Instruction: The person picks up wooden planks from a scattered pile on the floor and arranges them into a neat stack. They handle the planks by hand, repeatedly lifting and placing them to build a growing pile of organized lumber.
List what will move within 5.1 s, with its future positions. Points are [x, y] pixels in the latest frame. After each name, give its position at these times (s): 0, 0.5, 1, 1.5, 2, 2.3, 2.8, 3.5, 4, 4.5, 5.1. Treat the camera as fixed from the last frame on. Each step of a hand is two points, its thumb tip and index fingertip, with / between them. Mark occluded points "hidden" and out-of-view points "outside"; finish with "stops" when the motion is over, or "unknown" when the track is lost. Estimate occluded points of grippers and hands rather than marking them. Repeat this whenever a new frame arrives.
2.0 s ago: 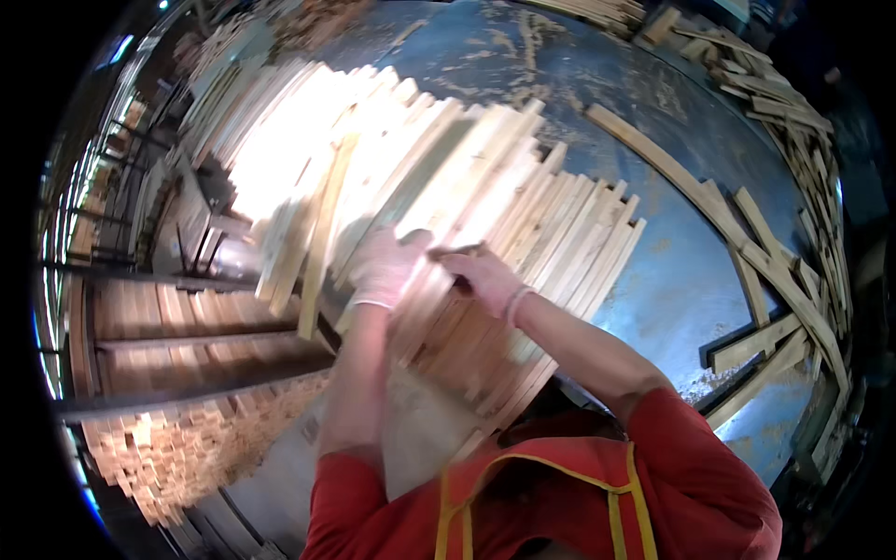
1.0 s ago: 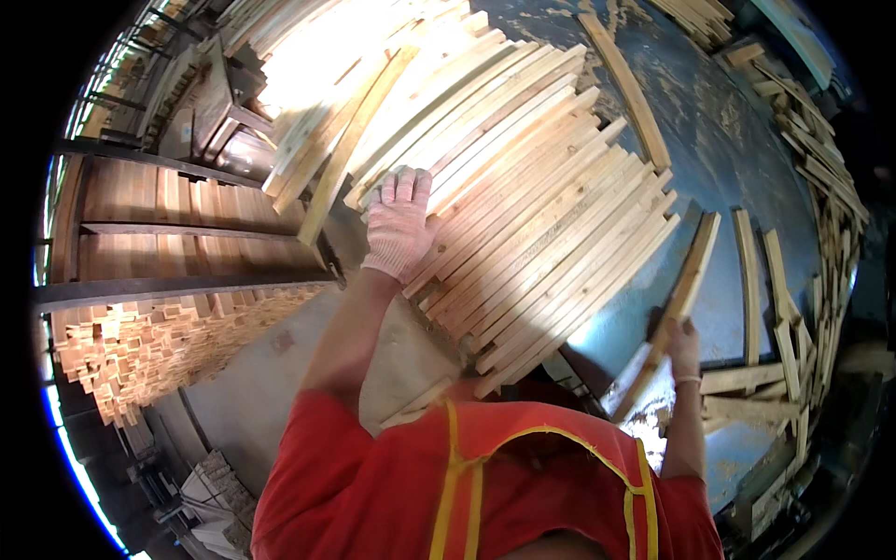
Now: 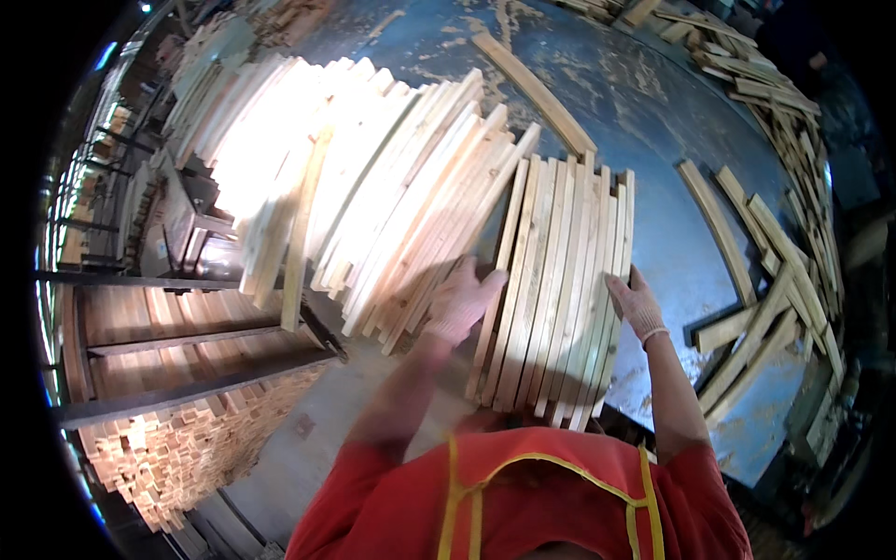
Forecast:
bundle of pale wooden planks: [554, 287] [647, 175] [568, 299] [533, 267] [507, 253] [507, 253] [513, 278] [566, 276] [538, 140] [437, 32] [418, 21]
wooden plank: [750, 336] [750, 336] [750, 336] [750, 336] [736, 328] [679, 298] [575, 313] hidden hidden hidden hidden
left hand: [499, 273]/[472, 264] [608, 197]/[544, 132] [496, 283]/[505, 249] [486, 311]/[484, 270] [543, 346]/[558, 306] [539, 346]/[551, 311] [387, 332]/[374, 330] [517, 358]/[496, 311] [490, 223]/[461, 176] [396, 36]/[398, 42] [396, 26]/[384, 16]
right hand: [607, 277]/[617, 264] [708, 231]/[716, 198] [609, 332]/[635, 296] [560, 319]/[570, 297] [717, 317]/[748, 298] [668, 287]/[678, 268] [577, 317]/[581, 302] [611, 332]/[617, 318] [614, 186]/[609, 171] [477, 19]/[495, 22] [564, 127]/[574, 94]

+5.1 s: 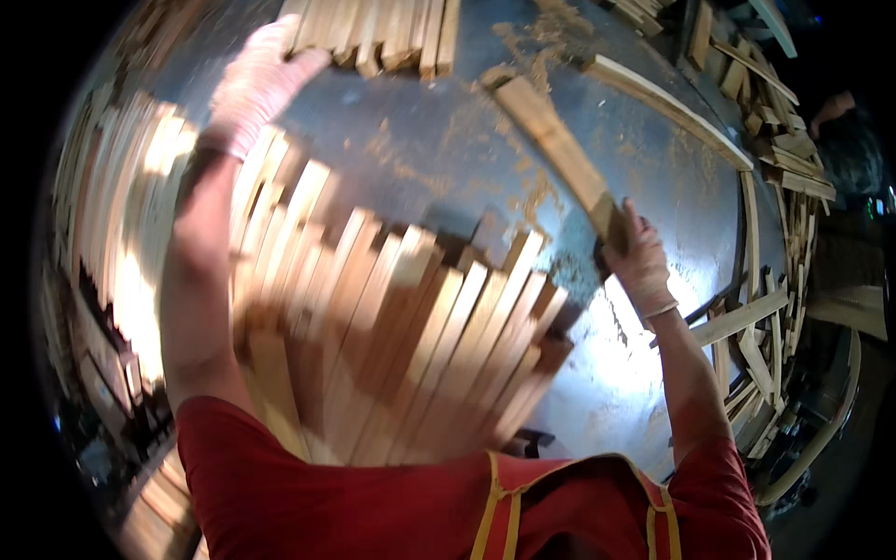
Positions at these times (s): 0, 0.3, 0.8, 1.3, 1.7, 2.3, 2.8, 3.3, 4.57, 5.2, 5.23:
bundle of pale wooden planks: [371, 28] outside outside outside outside hidden hidden hidden hidden hidden hidden
wide wooden plank: [563, 161] [643, 310] hidden hidden hidden hidden hidden hidden hidden hidden hidden
small bundle of wooden planks: [455, 357] [455, 357] [442, 350] [492, 297] outside [383, 30] [383, 30] [383, 30] hidden hidden hidden
bundle of pale wooden planks: hidden hidden hidden hidden [436, 350] [436, 350] [428, 361] [462, 362] outside stops
long wooden plank: [672, 109] [672, 109] [672, 109] [672, 109] [672, 109] [672, 109] [672, 109] [672, 109] [672, 109] [601, 227] [577, 256]
left hand: [325, 48]/[294, 16] [368, 398]/[320, 348] [420, 461]/[377, 427] [459, 465]/[413, 394] outside [308, 415]/[266, 398] [304, 457]/[269, 451] [381, 458]/[390, 455] outside [475, 298]/[468, 216] [476, 314]/[468, 236]
right hand: [604, 251]/[626, 199] [640, 321]/[645, 284] [478, 446]/[498, 404] [508, 440]/[501, 416] outside [606, 362]/[613, 327] [470, 443]/[480, 398] [520, 428]/[525, 392] [534, 4]/outside [581, 233]/[583, 207] [603, 244]/[610, 219]

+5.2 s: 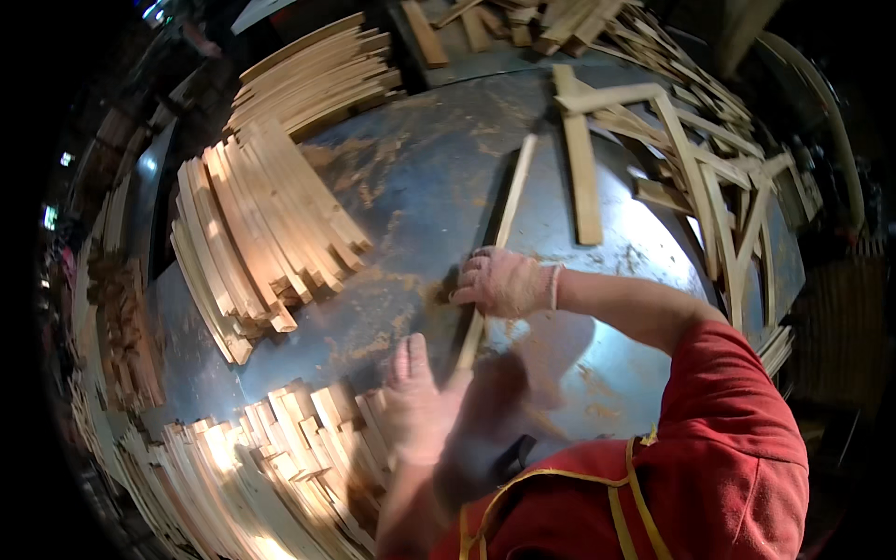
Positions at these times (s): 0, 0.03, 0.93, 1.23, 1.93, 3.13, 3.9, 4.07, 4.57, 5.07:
long wooden plank: [497, 252] [499, 289] [441, 443] hidden hidden hidden hidden hidden hidden hidden
wooden plank: hidden hidden [656, 321] [525, 406] [438, 460] hidden hidden hidden hidden hidden
wooden plank: hidden hidden [658, 362] [658, 362] [634, 282] [525, 172] stops
yellowish wooden planks: [428, 555] [428, 555] [428, 555] [428, 555] [400, 541] [166, 294] [155, 313] [155, 313] hidden hidden
wooden plank: hidden hidden hidden hidden hidden [246, 215] [232, 227] [197, 256] [216, 280] [208, 276]
left hand: [465, 375]/[412, 338] [478, 381]/[427, 345] [474, 502]/[451, 493] [468, 517]/[439, 516] [419, 551]/[392, 550] [197, 282]/[180, 277] [241, 221]/[239, 234] [198, 260]/[205, 263] [217, 277]/[222, 274] [211, 294]/[217, 290]
right hand: [492, 267]/[477, 251] [510, 260]/[497, 241] [641, 288]/[631, 264] [510, 352]/[504, 329] [615, 303]/[634, 267] [526, 293]/[532, 245] [519, 294]/[520, 249] [522, 297]/[525, 254] [518, 304]/[519, 262] [525, 298]/[524, 258]

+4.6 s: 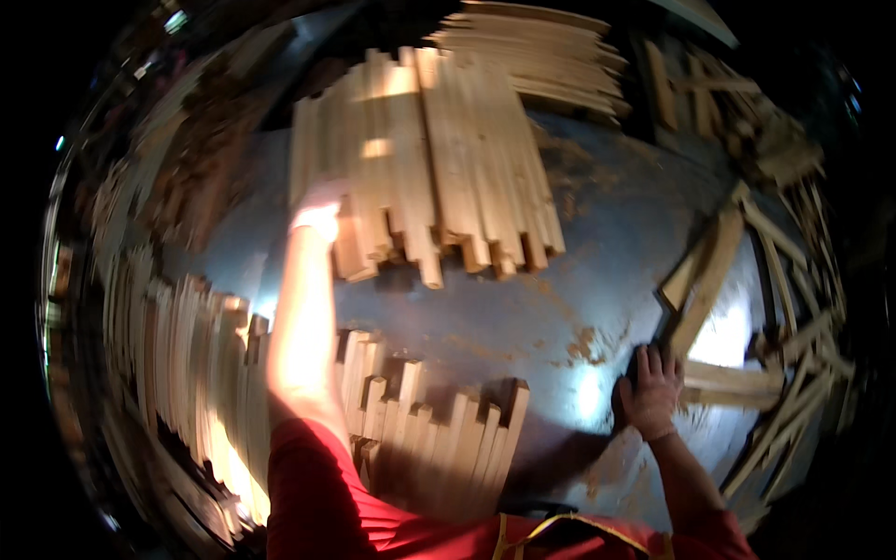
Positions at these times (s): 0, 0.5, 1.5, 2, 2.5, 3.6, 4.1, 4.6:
wooden plank: [707, 284] [707, 284] [707, 284] [655, 377] [613, 435] hidden hidden hidden
wooden plank: hidden hidden [725, 331] [725, 331] [690, 341] hidden hidden hidden
left hand: [338, 186]/[342, 186] [322, 200]/[330, 198] [468, 193]/[424, 157] [599, 403]/[574, 350] [563, 484]/[546, 455] [383, 552]/[361, 536] outside/[361, 554] outside
right hand: [622, 381]/[642, 346] [631, 379]/[651, 346] [628, 380]/[640, 346] [631, 451]/[646, 417] [703, 438]/[721, 405] [552, 544]/[546, 523] [432, 553]/[424, 535] [404, 537]/[414, 504]

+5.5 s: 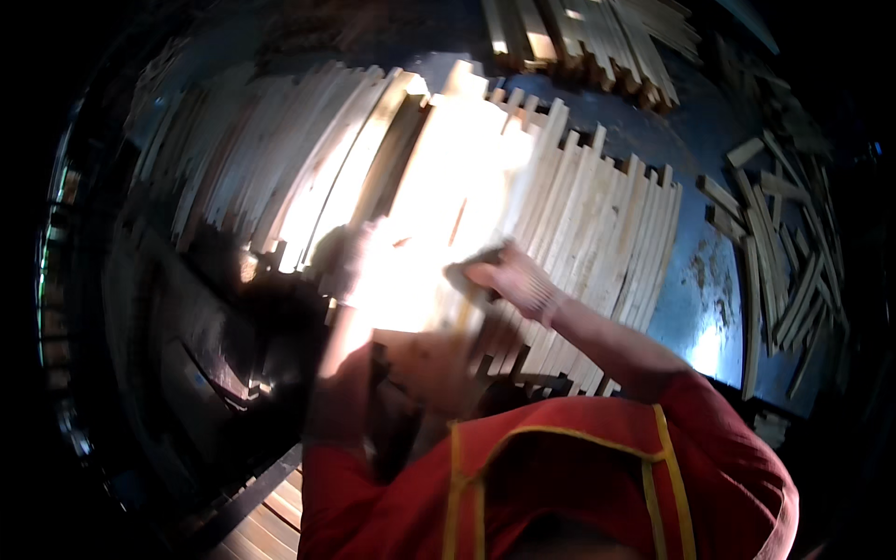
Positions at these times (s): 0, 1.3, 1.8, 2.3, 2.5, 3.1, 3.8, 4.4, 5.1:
wooden plank: hidden [621, 277] [612, 273] [662, 279] [552, 293] [399, 236] hidden hidden hidden
bundle of pale wooden planks: hidden [606, 272] [606, 272] [606, 272] [606, 272] [558, 260] [600, 258] [625, 190] [568, 41]
left hand: [419, 233]/[414, 218] [546, 363]/[533, 356] [565, 389]/[568, 380] [562, 399]/[555, 378] [562, 356]/[586, 332] [403, 280]/[391, 243] [535, 333]/[503, 319] [599, 193]/[551, 162] outside
right hand: [472, 273]/[478, 275] [651, 292]/[650, 270] [600, 319]/[616, 295] [654, 353]/[651, 318] [635, 398]/[627, 353] [617, 297]/[630, 275] [660, 284]/[664, 270] [674, 234]/[671, 226] [601, 54]/[600, 56]

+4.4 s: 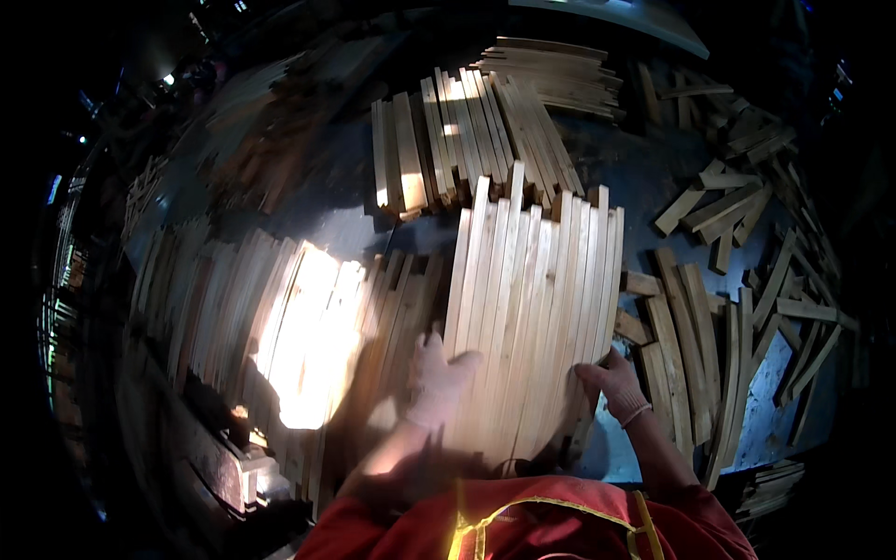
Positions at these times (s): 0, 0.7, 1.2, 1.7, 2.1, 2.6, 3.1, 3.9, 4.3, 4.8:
bundle of pale wooden planks: [529, 322] [471, 148] [436, 117] stops
wooden plank: [658, 399] [658, 399] [658, 399] [629, 437] [585, 426] [443, 389] [445, 371] hidden hidden hidden
wooden plank: hidden hidden [658, 393] [621, 396] [611, 393] [583, 413] [548, 405] [423, 365] hidden hidden
wooden plank: hidden hidden [662, 352] [623, 359] [607, 344] [613, 389] [613, 389] [494, 405] [481, 397] [438, 389]
wooden plank: hidden hidden [722, 379] [679, 384] [635, 365] [664, 387] [664, 387] [549, 386] [530, 436] [527, 407]
wooden plank: hidden hidden hidden hidden hidden hidden [632, 372] [632, 372] [559, 401] [552, 373]
wooden plank: hidden hidden hidden hidden hidden hidden [580, 314] [580, 314] [580, 314] [568, 331]
left hand: [476, 353]/[431, 326] [436, 105]/[417, 95] [534, 369]/[540, 332] [604, 435]/[596, 437] [573, 407]/[565, 410] [446, 422]/[436, 393] [517, 402]/[521, 401] [499, 424]/[482, 407] [481, 431]/[456, 397] [539, 441]/[506, 407]
right hand: [580, 366]/[587, 348] [470, 180]/[482, 173] [712, 374]/[742, 362] [688, 408]/[705, 379] [636, 394]/[638, 377] [481, 419]/[489, 393] [576, 423]/[575, 399] [550, 414]/[550, 397] [561, 414]/[574, 386] [571, 396]/[586, 366]

